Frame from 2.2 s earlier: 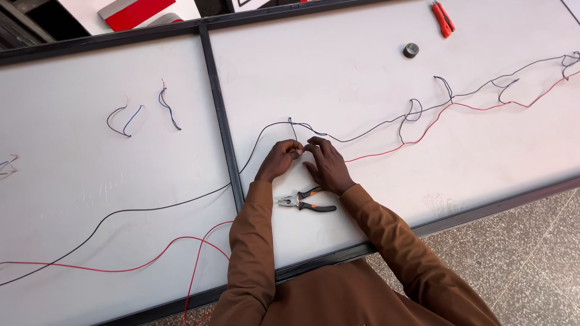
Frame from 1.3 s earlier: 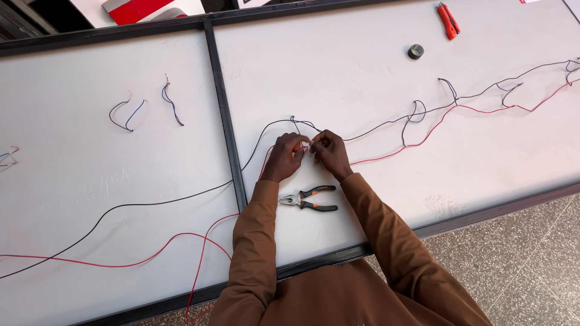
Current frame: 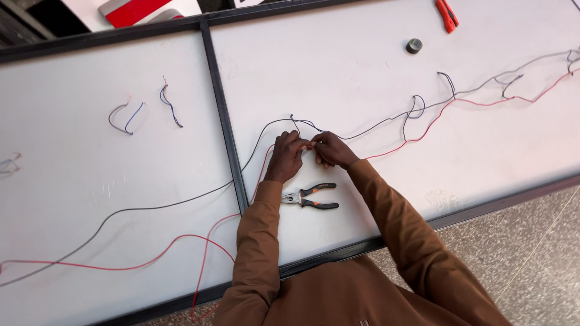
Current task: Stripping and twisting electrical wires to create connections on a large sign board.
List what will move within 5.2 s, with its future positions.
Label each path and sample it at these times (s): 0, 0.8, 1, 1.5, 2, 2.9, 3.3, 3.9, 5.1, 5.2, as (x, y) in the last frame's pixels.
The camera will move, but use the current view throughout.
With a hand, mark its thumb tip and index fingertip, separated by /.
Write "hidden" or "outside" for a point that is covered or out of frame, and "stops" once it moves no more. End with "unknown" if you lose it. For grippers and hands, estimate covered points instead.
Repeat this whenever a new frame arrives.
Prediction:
left hand: (303, 148)/(310, 147) (301, 146)/(308, 145) (298, 144)/(305, 143) (300, 146)/(303, 146) (305, 144)/(303, 147) (303, 144)/(305, 145) (302, 137)/(304, 139) (304, 137)/(307, 140) (303, 137)/(307, 136) (302, 136)/(306, 135)
right hand: (313, 146)/(309, 152) (309, 140)/(306, 148) (315, 144)/(310, 136) (308, 142)/(307, 145) (311, 140)/(312, 131) (313, 143)/(311, 142) (319, 147)/(315, 132) (310, 133)/(310, 143) stops

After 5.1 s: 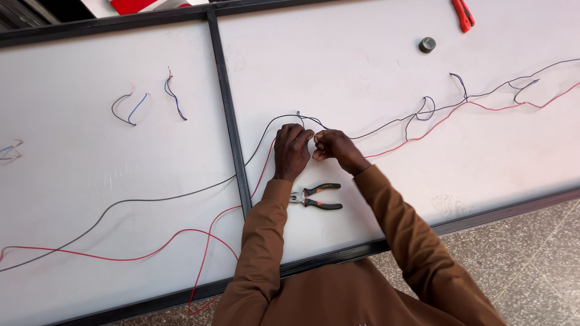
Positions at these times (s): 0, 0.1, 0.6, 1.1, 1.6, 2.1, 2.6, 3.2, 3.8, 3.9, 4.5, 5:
long red wire: (313, 138) (312, 136) (310, 136) (312, 134) (310, 137) (315, 135) (319, 146) (322, 148) (321, 146) stops
left hand: (309, 136)/(313, 135) (308, 135)/(312, 134) (305, 134)/(309, 136) (304, 133)/(309, 134) (306, 137)/(310, 138) (308, 137)/(312, 137) (317, 148)/(320, 149) (318, 146)/(320, 147) (318, 144)/(320, 146) (317, 145)/(320, 146) (317, 146)/(321, 144) (315, 141)/(303, 138)
right hand: (318, 137)/(315, 143) (317, 137)/(313, 143) (314, 137)/(314, 135) (322, 129)/(319, 131) (315, 138)/(313, 137) (320, 140)/(318, 133) (325, 150)/(328, 150) (322, 147)/(321, 151) (325, 150)/(325, 147) (326, 149)/(324, 147) (324, 148)/(324, 148) (325, 140)/(324, 140)

